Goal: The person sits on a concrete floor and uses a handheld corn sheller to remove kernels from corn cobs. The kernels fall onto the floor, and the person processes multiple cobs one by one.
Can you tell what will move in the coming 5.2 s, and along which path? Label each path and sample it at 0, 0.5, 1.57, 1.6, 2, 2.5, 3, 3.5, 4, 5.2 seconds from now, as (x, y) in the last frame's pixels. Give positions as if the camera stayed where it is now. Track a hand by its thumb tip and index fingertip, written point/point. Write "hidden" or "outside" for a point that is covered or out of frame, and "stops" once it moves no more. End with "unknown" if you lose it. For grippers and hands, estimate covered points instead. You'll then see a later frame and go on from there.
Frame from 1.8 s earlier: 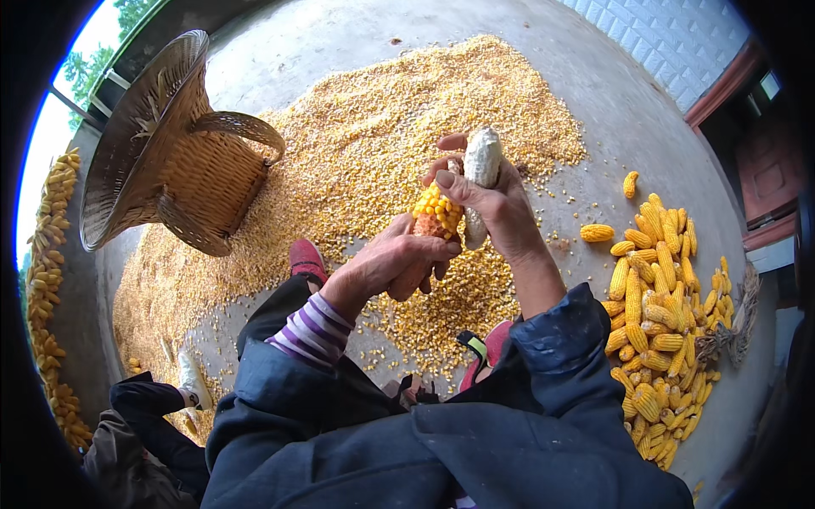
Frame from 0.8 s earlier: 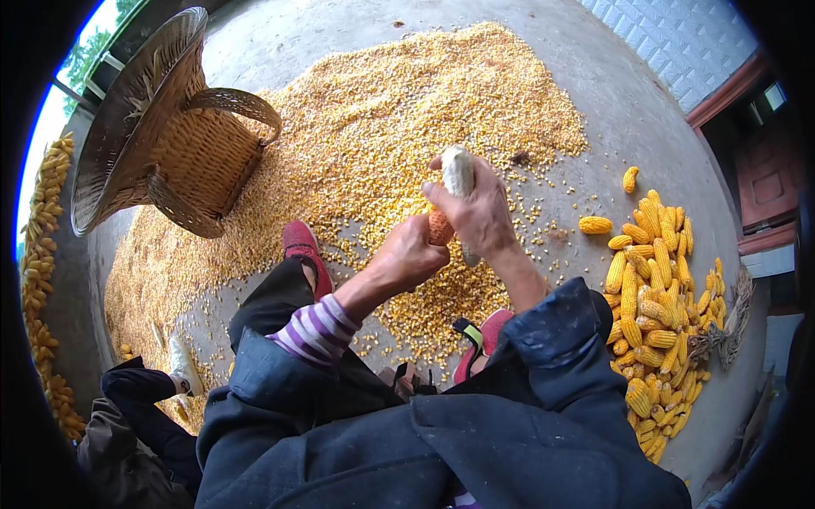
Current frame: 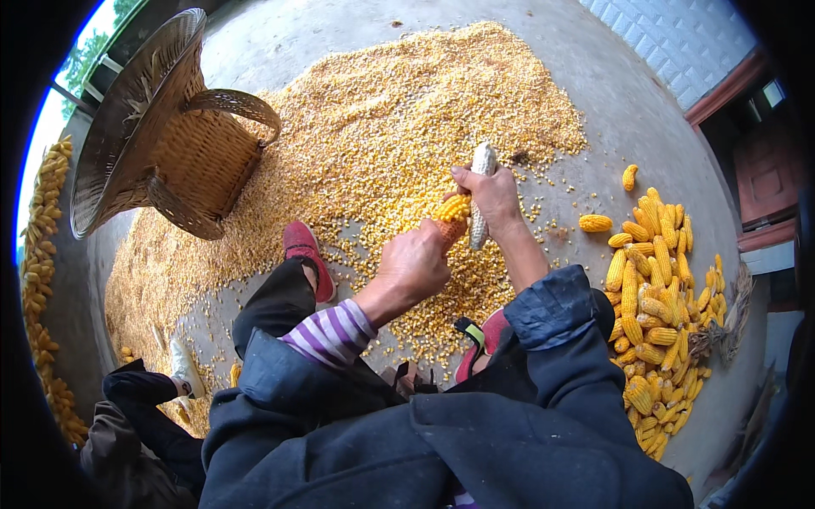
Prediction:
white bare corn cob (shelling tool): (481, 193) (489, 176) (484, 167) (487, 165) (524, 159) (528, 159) (496, 170) (484, 168) (502, 159) (499, 173)
partly shelled corn cob with reddish core: (450, 221) (441, 196) (446, 202) (452, 201) (467, 184) (471, 168) (448, 185) (447, 206) (455, 205) (454, 202)
left hand: (432, 253)/(423, 241) (446, 241)/(437, 235) (463, 240)/(451, 247) (466, 239)/(454, 247) (453, 217)/(442, 205) (414, 177)/(437, 175) (459, 238)/(456, 221) (467, 244)/(460, 240) (472, 254)/(458, 257) (439, 234)/(433, 219)
right hand: (453, 168)/(457, 173) (461, 161)/(463, 150) (452, 152)/(459, 148) (454, 150)/(462, 146) (502, 128)/(507, 129) (517, 123)/(522, 124) (461, 148)/(466, 130) (449, 156)/(458, 155) (466, 143)/(474, 141) (471, 151)/(477, 150)

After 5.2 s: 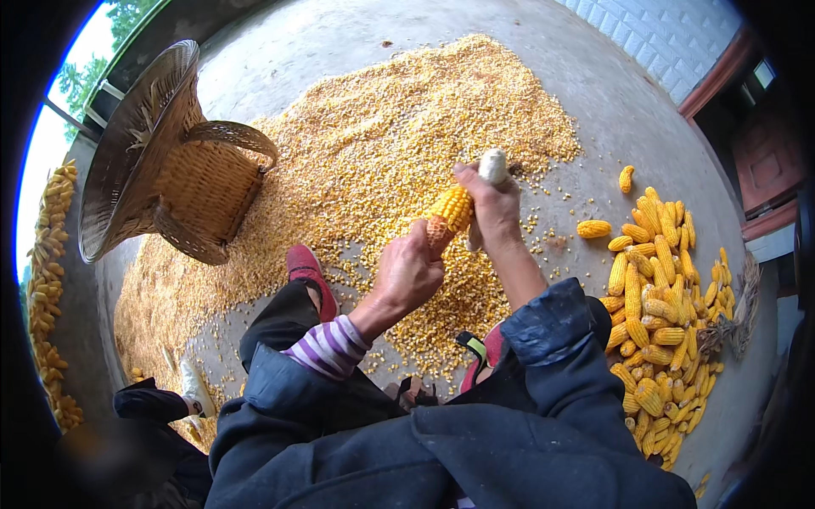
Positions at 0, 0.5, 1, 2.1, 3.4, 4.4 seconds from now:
white bare corn cob (shelling tool): (486, 191) (468, 189) (474, 196) (483, 186) (493, 184) (492, 179)
partly shelled corn cob with reddish core: (444, 221) (435, 223) (435, 213) (438, 203) (439, 211) (448, 230)
left hand: (432, 253)/(426, 239) (443, 253)/(433, 245) (439, 249)/(434, 238) (441, 242)/(426, 233) (433, 244)/(427, 230) (442, 267)/(443, 251)
right hand: (457, 171)/(464, 169) (436, 175)/(444, 180) (441, 173)/(438, 158) (470, 148)/(459, 145) (466, 158)/(465, 161) (455, 166)/(462, 171)

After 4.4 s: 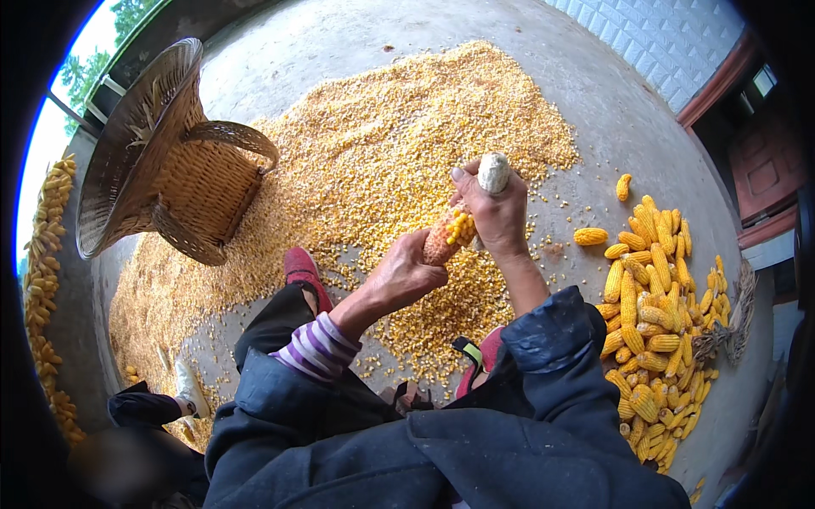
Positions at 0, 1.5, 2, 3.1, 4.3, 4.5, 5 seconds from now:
white bare corn cob (shelling tool): (492, 186) (486, 189) (472, 197) (482, 193) (455, 208) (456, 211) (476, 195)
partly shelled corn cob with reddish core: (447, 235) (444, 232) (432, 228) (440, 232) (430, 235) (431, 236) (428, 218)
left hand: (440, 272)/(441, 256) (454, 272)/(450, 271) (445, 264)/(442, 262) (456, 271)/(453, 261) (423, 253)/(417, 238) (422, 260)/(415, 241) (428, 267)/(450, 232)
right hand: (455, 172)/(462, 177) (452, 166)/(458, 173) (433, 181)/(444, 179) (445, 174)/(456, 172) (425, 197)/(432, 191) (427, 203)/(432, 196) (447, 170)/(450, 157)

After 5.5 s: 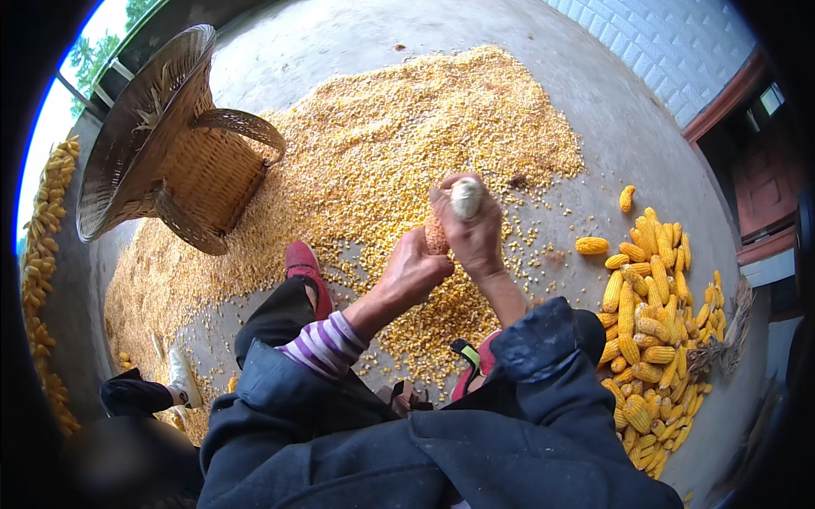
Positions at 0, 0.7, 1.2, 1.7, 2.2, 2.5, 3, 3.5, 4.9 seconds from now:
white bare corn cob (shelling tool): (465, 210) (497, 194) (469, 199) (499, 202) (491, 248) (500, 246) (501, 247) (486, 275) (494, 262)
partly shelled corn cob with reddish core: (437, 232) (451, 229) (432, 231) (439, 226) (413, 278) (435, 279) (429, 281) (433, 265) (434, 257)
left hand: (454, 259)/(442, 264) (454, 274)/(447, 259) (426, 257)/(428, 238) (446, 272)/(441, 259) (423, 304)/(437, 307) (435, 312)/(428, 316) (426, 324)/(411, 330) (409, 302)/(401, 297) (398, 258)/(379, 225)
right hand: (431, 194)/(441, 190) (462, 182)/(463, 166) (435, 203)/(451, 174) (470, 187)/(473, 176) (462, 235)/(461, 193) (470, 228)/(479, 217) (473, 228)/(478, 209) (465, 233)/(462, 242) (480, 225)/(482, 219)

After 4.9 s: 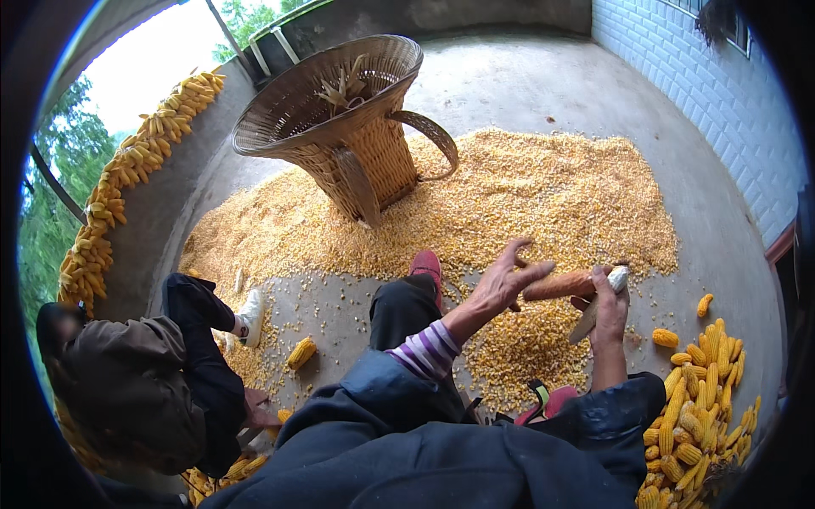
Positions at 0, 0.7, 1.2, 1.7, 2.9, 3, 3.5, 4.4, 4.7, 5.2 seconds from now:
white bare corn cob (shelling tool): (601, 302) (699, 361) (591, 459) (616, 432) (624, 234) (608, 237) (606, 239) (593, 249) (603, 245) (603, 244)
full yellow corn cob: hidden hidden hidden hidden (568, 249) (574, 248) (569, 269) (566, 271) (561, 280) (564, 282)
left hand: (550, 265)/(532, 246) (543, 205)/(542, 202) (572, 261)/(568, 260) (576, 289)/(569, 287) (584, 266)/(581, 252) (572, 274)/(567, 255) (569, 292)/(563, 276) (566, 290)/(556, 273) (574, 297)/(565, 289) (578, 299)/(574, 293)
right hand: (600, 269)/(601, 268) (716, 340)/(714, 332) (589, 446)/(588, 453) (612, 421)/(612, 435) (602, 222)/(607, 212) (587, 226)/(590, 213) (586, 228)/(594, 230) (572, 242)/(581, 239) (581, 237)/(588, 235) (582, 237)/(589, 236)

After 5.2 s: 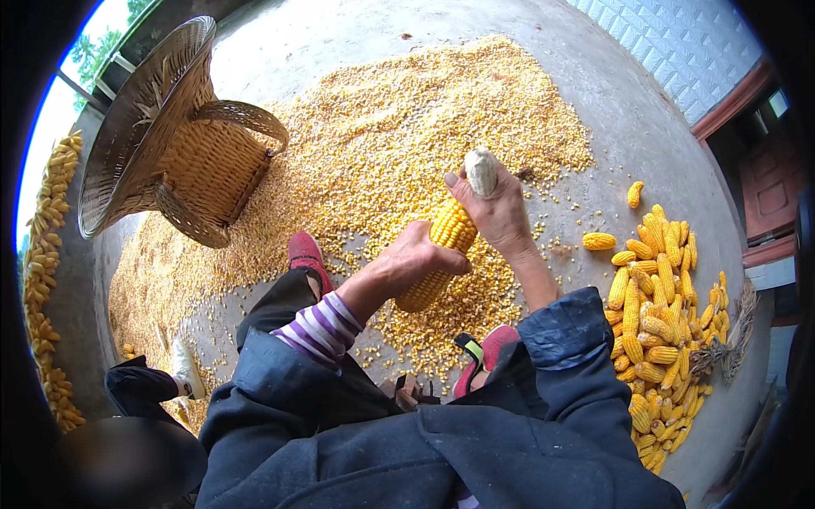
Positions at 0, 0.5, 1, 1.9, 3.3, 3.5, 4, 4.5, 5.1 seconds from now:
white bare corn cob (shelling tool): (483, 183) (493, 189) (488, 188) (455, 204) (483, 190) (487, 190) (496, 183) (465, 204) (475, 195)
full yellow corn cob: (441, 249) (450, 252) (452, 247) (439, 243) (449, 232) (450, 248) (452, 233) (446, 250) (449, 251)
left hand: (465, 268)/(460, 255) (474, 271)/(468, 252) (473, 265)/(460, 241) (450, 255)/(435, 226) (453, 252)/(436, 225) (472, 276)/(464, 260) (448, 264)/(435, 237) (460, 274)/(449, 255) (466, 281)/(460, 257)
right hand: (449, 183)/(460, 177) (459, 180)/(467, 180) (459, 181)/(465, 181) (427, 209)/(433, 200) (450, 190)/(458, 181) (458, 187)/(468, 177) (465, 177)/(470, 176) (443, 213)/(454, 189) (448, 192)/(460, 182)

